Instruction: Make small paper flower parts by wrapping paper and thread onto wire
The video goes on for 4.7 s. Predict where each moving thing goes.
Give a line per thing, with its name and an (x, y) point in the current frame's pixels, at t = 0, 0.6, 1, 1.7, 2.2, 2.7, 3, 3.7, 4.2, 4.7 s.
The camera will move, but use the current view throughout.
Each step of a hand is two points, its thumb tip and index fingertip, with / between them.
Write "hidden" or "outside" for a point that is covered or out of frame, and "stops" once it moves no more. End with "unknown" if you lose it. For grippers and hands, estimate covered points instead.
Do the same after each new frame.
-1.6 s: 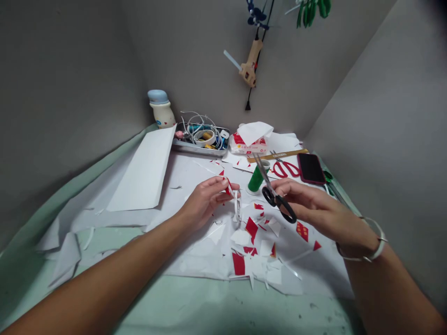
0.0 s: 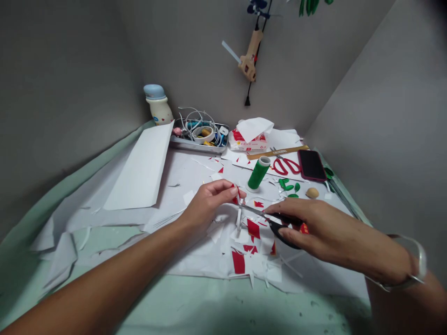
black-handled scissors: (271, 219) (266, 216) (276, 214) hidden hidden hidden hidden (260, 227) hidden hidden
thin white tape roll: (239, 217) (238, 214) (233, 203) (239, 200) (249, 191) (248, 193) (249, 198) (250, 202) (249, 207) (250, 208)
small red and white paper flower part: (236, 195) (233, 192) (224, 181) (231, 185) (234, 193) (237, 200) (239, 202) (235, 183) (243, 195) (245, 197)
left hand: (239, 190)/(240, 196) (236, 185)/(234, 191) (223, 175)/(222, 181) (231, 179)/(231, 185) (237, 192)/(237, 188) (240, 197)/(237, 196) (242, 197)/(239, 200) (234, 185)/(233, 182) (240, 197)/(246, 194) (242, 200)/(250, 197)
right hand: (282, 231)/(264, 215) (279, 232)/(264, 210) (287, 227)/(273, 208) (239, 210)/(241, 206) (246, 207)/(246, 207) (245, 208)/(245, 209) (246, 208)/(245, 193) (255, 200)/(251, 200) (247, 203)/(244, 203) (248, 201)/(246, 204)

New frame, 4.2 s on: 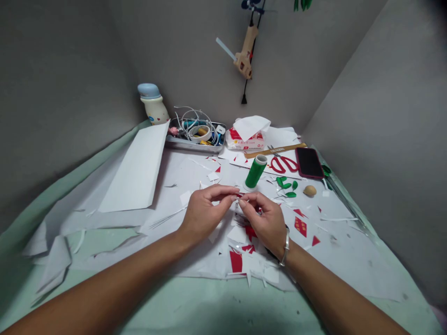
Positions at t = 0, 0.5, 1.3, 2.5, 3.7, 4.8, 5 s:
black-handled scissors: hidden hidden hidden hidden hidden (263, 228) (277, 228)
thin white tape roll: (245, 207) (246, 207) (245, 207) (242, 207) (235, 200) (227, 212) (224, 204)
small red and white paper flower part: (239, 195) (240, 196) (240, 196) (235, 195) (227, 186) (223, 180) (216, 175)
left hand: (236, 197)/(242, 193) (237, 200)/(245, 196) (238, 198)/(241, 196) (232, 189)/(233, 191) (228, 183)/(229, 192) (225, 178)/(227, 186) (217, 173)/(222, 180)
right hand: (242, 203)/(239, 203) (243, 201)/(242, 204) (242, 202)/(239, 203) (239, 202)/(238, 202) (238, 205)/(236, 189) (280, 237)/(267, 227) (290, 244)/(271, 233)

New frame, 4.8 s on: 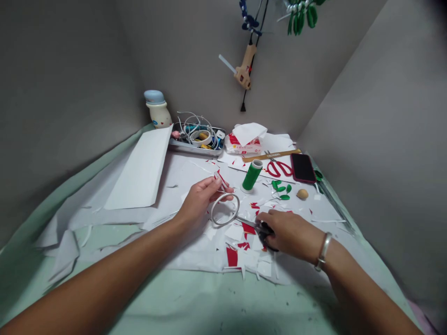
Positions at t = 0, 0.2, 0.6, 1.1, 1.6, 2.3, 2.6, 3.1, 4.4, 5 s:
black-handled scissors: (257, 226) (269, 225) (233, 263) (263, 212) (262, 210) (260, 211) (259, 211) (252, 200) (266, 200) (266, 200)
thin white tape roll: (225, 209) (223, 202) (215, 189) (219, 192) (221, 196) (226, 199) (224, 198) (220, 197) (258, 230) (254, 231)
small red and white paper flower part: (222, 181) (216, 177) (204, 169) (219, 176) (226, 184) (231, 189) (230, 188) (220, 178) (236, 204) (244, 198)
left hand: (224, 179)/(226, 187) (217, 175)/(221, 181) (206, 166)/(210, 170) (220, 175)/(225, 178) (229, 182)/(234, 187) (233, 188)/(239, 195) (232, 188)/(239, 194) (220, 177)/(227, 179) (241, 207)/(240, 202) (231, 204)/(227, 205)
right hand: (272, 234)/(261, 225) (280, 239)/(264, 229) (244, 274)/(220, 257) (269, 219)/(257, 212) (271, 221)/(256, 207) (267, 221)/(251, 209) (267, 219)/(252, 210) (259, 211)/(249, 193) (264, 219)/(256, 220) (248, 192)/(248, 194)

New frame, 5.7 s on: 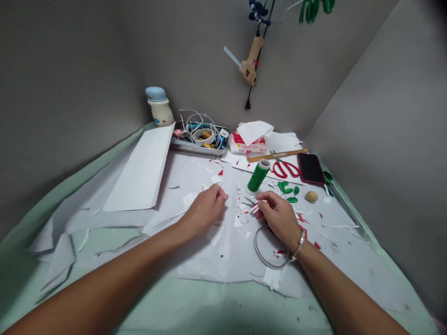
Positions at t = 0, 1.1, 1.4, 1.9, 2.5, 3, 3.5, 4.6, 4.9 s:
small red and white paper flower part: (256, 205) (250, 202) (241, 200) (238, 203) (243, 205) (240, 206) (242, 203) (237, 202) (238, 203)
left hand: (227, 196)/(225, 202) (230, 193)/(229, 183) (236, 200)/(237, 195) (240, 203)/(238, 206) (244, 202)/(242, 202) (242, 206)/(241, 197) (243, 206)/(242, 205) (239, 204)/(237, 204) (237, 203)/(239, 204)
right hand: (260, 203)/(256, 200) (252, 199)/(253, 195) (244, 201)/(244, 195) (239, 205)/(239, 204) (246, 202)/(246, 202) (242, 204)/(244, 196) (242, 202)/(249, 195) (240, 213)/(235, 210) (241, 212)/(236, 212)

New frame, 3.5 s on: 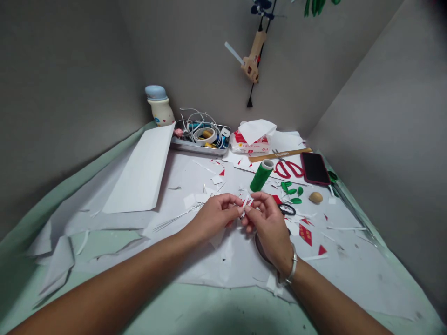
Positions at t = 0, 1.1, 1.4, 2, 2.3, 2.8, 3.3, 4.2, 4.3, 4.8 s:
right hand: (245, 205)/(251, 197) (243, 216)/(238, 213) (244, 216)/(239, 215) stops

